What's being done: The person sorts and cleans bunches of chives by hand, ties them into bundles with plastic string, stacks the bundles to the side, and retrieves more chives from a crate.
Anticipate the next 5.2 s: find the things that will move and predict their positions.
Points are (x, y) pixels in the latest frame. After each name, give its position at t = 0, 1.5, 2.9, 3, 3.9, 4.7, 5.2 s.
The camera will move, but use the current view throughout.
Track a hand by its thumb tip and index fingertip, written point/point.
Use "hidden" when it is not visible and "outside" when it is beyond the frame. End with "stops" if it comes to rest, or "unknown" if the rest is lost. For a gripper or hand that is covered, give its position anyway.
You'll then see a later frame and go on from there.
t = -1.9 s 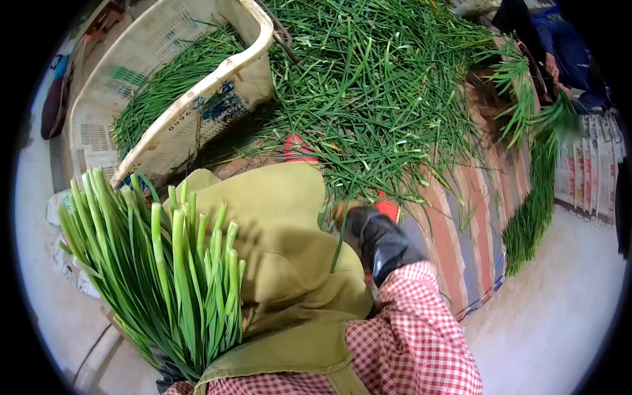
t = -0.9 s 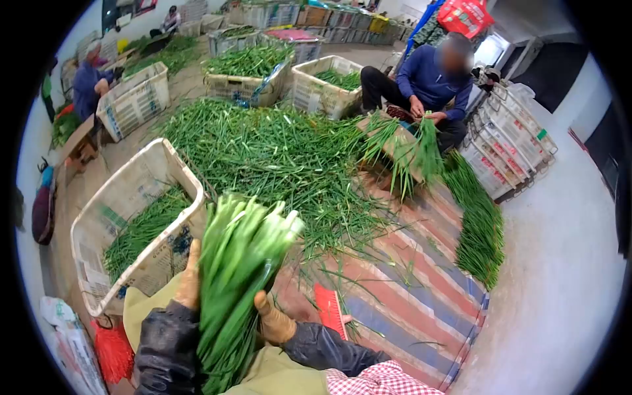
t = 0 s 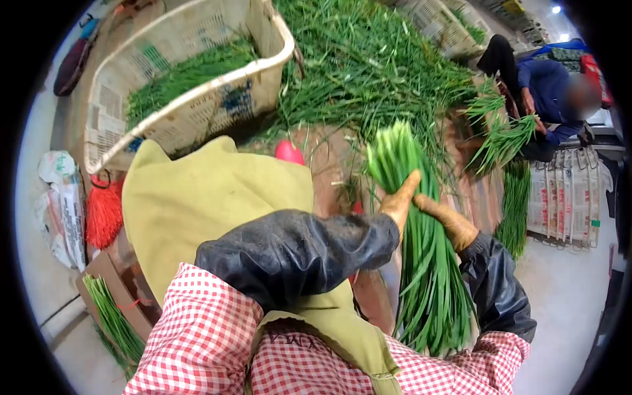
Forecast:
large bunch of chives: (423, 232) (330, 128) (237, 243) (226, 238) (160, 258) (199, 247) (190, 250)
left hand: (416, 170)/(406, 179) (283, 219)/(303, 200) (232, 180)/(267, 183) (220, 186)/(259, 197) (138, 226)/(176, 197) (189, 220)/(200, 189) (173, 221)/(194, 192)
right hand: (419, 199)/(407, 203) (379, 187)/(344, 179) (303, 140)/(269, 144) (275, 139)/(257, 143) (163, 207)/(167, 187) (308, 90)/(304, 79) (194, 148)/(209, 148)

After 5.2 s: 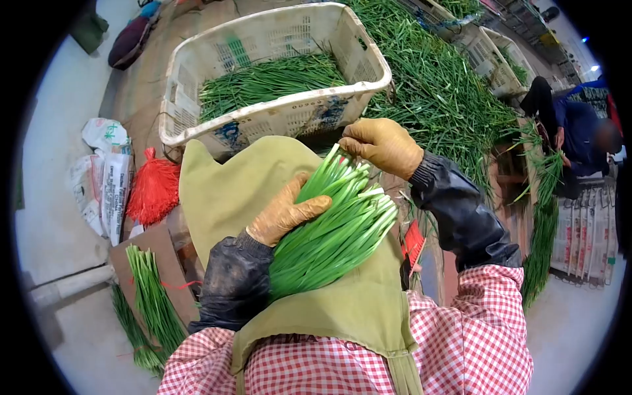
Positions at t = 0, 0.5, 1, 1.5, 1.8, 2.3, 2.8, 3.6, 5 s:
large bunch of chives: (326, 229) (323, 226) (325, 237) (315, 223) (309, 223) (305, 230) (308, 230) stops
left hand: (329, 198)/(328, 181) (325, 196)/(325, 172) (334, 229)/(342, 190) (294, 194)/(313, 195) (293, 195)/(315, 195) (305, 205)/(324, 189) (314, 215)/(325, 183) (314, 215)/(328, 181) (305, 186)/(331, 185)
right hand: (342, 144)/(347, 147) (465, 124)/(466, 124) (375, 196)/(363, 201) (383, 163)/(372, 169) (355, 179)/(351, 184) (348, 177)/(357, 176) (355, 176)/(356, 171) (396, 149)/(404, 131) (375, 177)/(333, 133)

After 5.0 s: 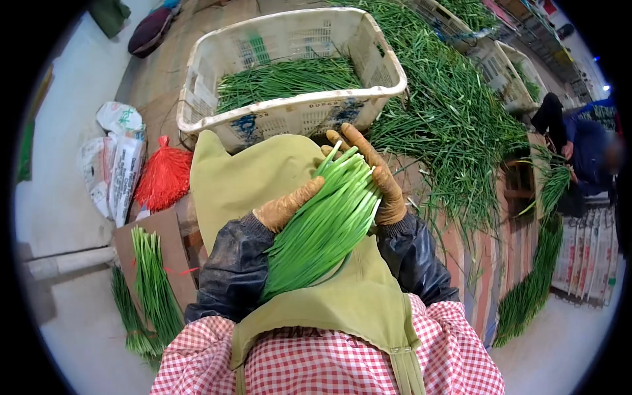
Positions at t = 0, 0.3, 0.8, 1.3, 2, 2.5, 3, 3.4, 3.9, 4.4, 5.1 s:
large bunch of chives: (321, 222) (326, 219) (271, 232) (422, 69) (415, 146) (409, 153) (423, 142) (429, 162) (429, 149) (436, 154) outside
small bunch of chives: (155, 281) (155, 281) (155, 281) (155, 281) (144, 295) (131, 315) stops
left hand: (319, 176)/(344, 179) (322, 174)/(330, 161) (355, 212)/(316, 166) (228, 207)/(211, 178) (143, 264)/(145, 268) (138, 307)/(144, 309) (109, 294)/(116, 294) (73, 250)/(79, 249) (141, 305)/(142, 302) (144, 297)/(141, 296) (115, 228)/(48, 210)
right hand: (388, 170)/(349, 129) (383, 162)/(351, 148) (345, 157)/(340, 158) (540, 20)/(522, 8) (468, 68)/(466, 69) (455, 78)/(464, 61) (470, 68)/(469, 67) (477, 94)/(470, 82) (473, 90)/(465, 78) (481, 85)/(475, 78) unknown

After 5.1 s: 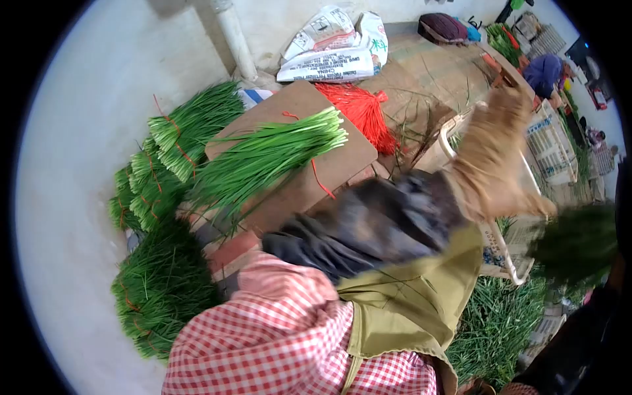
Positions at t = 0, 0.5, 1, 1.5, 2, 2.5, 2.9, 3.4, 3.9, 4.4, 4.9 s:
large bunch of chives: (578, 245) (271, 64) (281, 138) (288, 129) (290, 129) (290, 127) (299, 130) (291, 134) (280, 136) (265, 139) (285, 143)
red plastic string: (318, 178) (318, 178) (318, 178) (318, 178) (318, 178) (318, 178) (318, 178) (318, 178) (344, 146) (310, 126) (307, 116)
left hand: (533, 210)/(509, 84) (307, 94)/(270, 1) (301, 160)/(282, 105) (286, 143)/(276, 114) (281, 135)/(273, 114) (283, 132)/(275, 113) (300, 140)/(294, 107) (298, 147)/(297, 108) (298, 154)/(291, 115) (297, 151)/(290, 117) (304, 95)/(298, 88)

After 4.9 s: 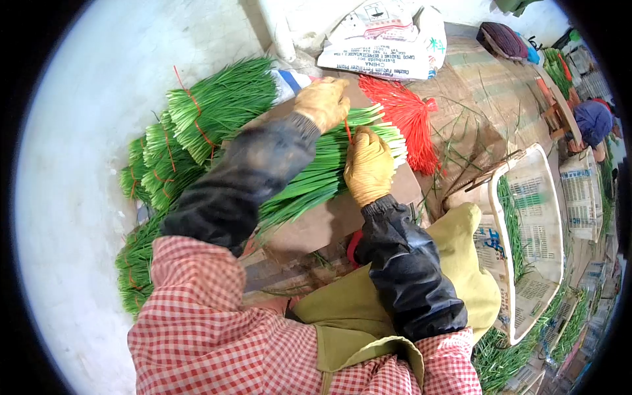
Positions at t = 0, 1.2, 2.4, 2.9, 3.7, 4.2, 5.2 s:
large bunch of chives: (316, 166) (312, 172) (316, 175) (314, 178) (306, 178) (333, 197) (322, 166)
red plastic string: (348, 130) (329, 132) (335, 127) (336, 129) (334, 152) (347, 202) (345, 171)
left hand: (349, 106)/(342, 93) (328, 122)/(318, 122) (334, 131)/(334, 129) (335, 135)/(337, 131) (328, 147)/(325, 142) (377, 148)/(373, 124) (339, 167)/(324, 142)
right hand: (353, 147)/(358, 135) (339, 140)/(341, 134) (339, 134)/(345, 132) (341, 132)/(348, 134) (327, 161)/(343, 128) (350, 206)/(344, 204) (345, 186)/(336, 187)

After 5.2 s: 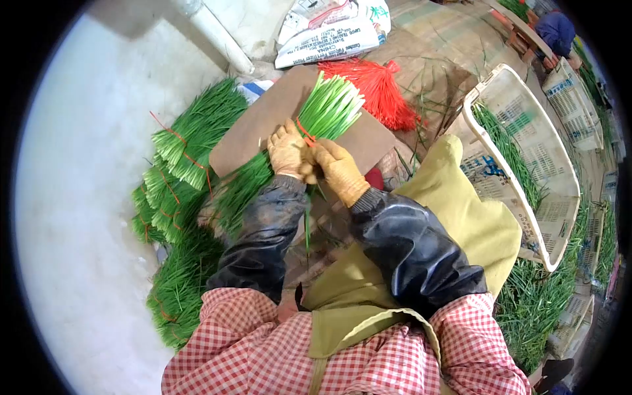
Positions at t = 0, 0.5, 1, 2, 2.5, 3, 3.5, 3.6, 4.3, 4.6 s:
large bunch of chives: (291, 143) (294, 176) (350, 41) (332, 124) (329, 69) (331, 31) (335, 129) (335, 130) (330, 133) (337, 129)
red plastic string: (307, 136) (278, 164) (294, 158) (317, 150) (332, 130) (330, 136) (306, 160) (305, 161) (301, 161) (307, 144)
left hand: (311, 142)/(291, 125) (340, 204)/(341, 188) (290, 100)/(297, 90) (277, 126)/(284, 134) (328, 107)/(299, 88) (319, 103)/(302, 81) (294, 162)/(275, 132) (291, 172)/(275, 136) (288, 152)/(293, 147) (300, 138)/(301, 134)
right hand: (311, 149)/(305, 154) (283, 170)/(272, 144) (365, 87)/(358, 81) (351, 149)/(339, 148) (360, 90)/(352, 88) (358, 86)/(350, 79) (342, 162)/(327, 157) (344, 167)/(329, 165) (306, 167)/(322, 168) (312, 157)/(319, 160)

